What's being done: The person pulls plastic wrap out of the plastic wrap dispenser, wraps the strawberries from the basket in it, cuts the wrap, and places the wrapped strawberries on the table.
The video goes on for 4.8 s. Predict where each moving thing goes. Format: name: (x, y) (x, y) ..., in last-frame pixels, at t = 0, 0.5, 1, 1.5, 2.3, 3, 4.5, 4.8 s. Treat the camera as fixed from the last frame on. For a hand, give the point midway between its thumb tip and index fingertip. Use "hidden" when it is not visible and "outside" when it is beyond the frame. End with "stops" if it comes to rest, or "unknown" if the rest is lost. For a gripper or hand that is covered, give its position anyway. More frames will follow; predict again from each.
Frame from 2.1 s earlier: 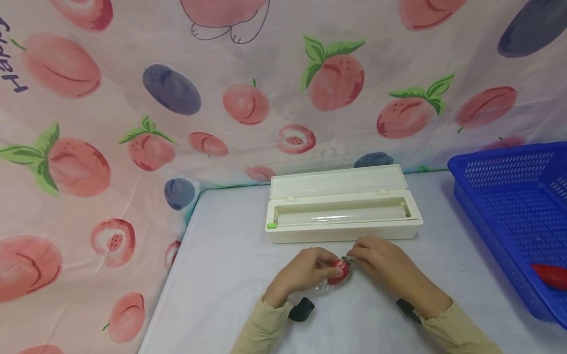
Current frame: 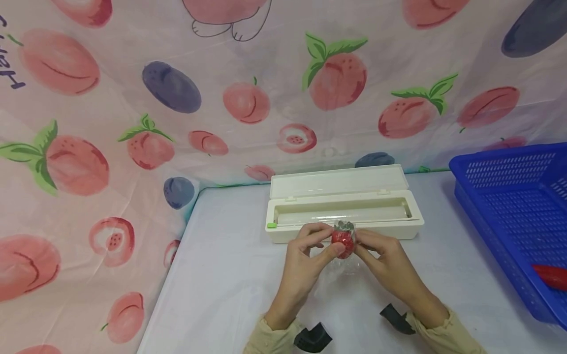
plastic-wrapped red strawberry: (343, 241) (342, 238) (338, 236) (336, 237) (332, 237) (350, 250) (345, 238) (348, 235)
left hand: (344, 236) (342, 232) (337, 228) (337, 231) (331, 230) (350, 243) (344, 238) (344, 237)
right hand: (348, 241) (345, 238) (336, 249) (334, 249) (348, 252) (356, 240) (349, 241) (353, 237)

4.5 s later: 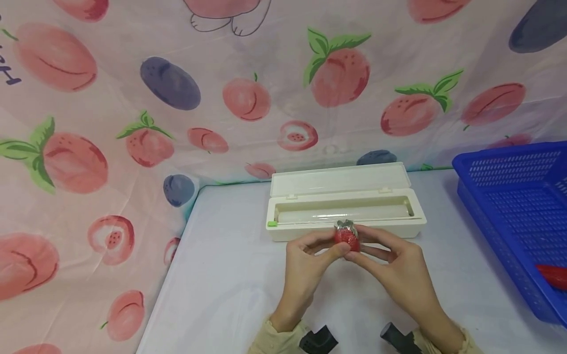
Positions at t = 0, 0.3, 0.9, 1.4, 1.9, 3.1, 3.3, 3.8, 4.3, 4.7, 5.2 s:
plastic-wrapped red strawberry: (346, 238) (349, 235) (349, 234) (346, 235) (346, 237) (307, 247) (291, 247) (262, 251) (251, 258) (250, 261) (247, 261)
left hand: (346, 237) (345, 236) (343, 236) (345, 237) (343, 237) (305, 244) (291, 245) (262, 248) (250, 253) (248, 256) (245, 255)
right hand: (350, 240) (355, 237) (355, 235) (355, 239) (354, 240) (366, 244) (375, 245) (395, 250) (406, 254) stops

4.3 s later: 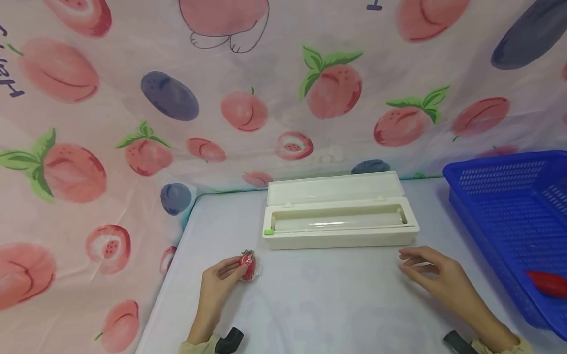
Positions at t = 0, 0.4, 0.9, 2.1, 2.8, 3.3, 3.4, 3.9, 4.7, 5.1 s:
left hand: (247, 261) (245, 264) (242, 263) (260, 239) (297, 228) (307, 227) stops
right hand: (401, 260) (404, 262) (404, 260) (394, 242) (381, 227) (372, 225) (372, 225) (371, 229) (373, 224) (372, 221)

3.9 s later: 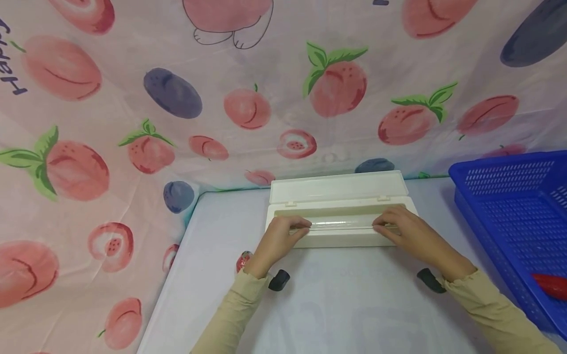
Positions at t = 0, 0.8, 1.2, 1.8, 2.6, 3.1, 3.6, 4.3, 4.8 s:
left hand: (312, 228) (309, 225) (310, 226) (310, 225) (308, 216) (309, 219) (310, 229) (305, 231) (298, 228)
right hand: (375, 229) (376, 225) (375, 221) (374, 215) (378, 226) (378, 232) (380, 227) (384, 223) (393, 223)

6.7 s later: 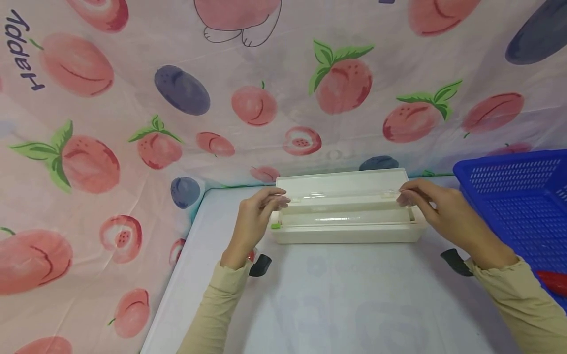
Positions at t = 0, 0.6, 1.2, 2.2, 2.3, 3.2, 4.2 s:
clear plastic wrap sheet: (344, 204) (344, 202) (346, 202) (346, 212) (346, 214) (345, 251) (347, 269)
left hand: (285, 197) (283, 196) (279, 197) (271, 214) (270, 216) (280, 267) (298, 304)
right hand: (404, 194) (410, 190) (415, 188) (423, 201) (425, 203) (414, 265) (401, 305)

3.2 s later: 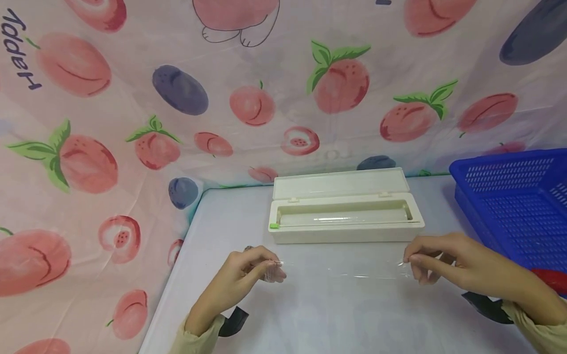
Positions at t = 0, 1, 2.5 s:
clear plastic wrap sheet: (344, 250) (345, 268) (345, 279)
left hand: (279, 266) (296, 303) (296, 314)
right hand: (412, 263) (399, 303) (400, 323)

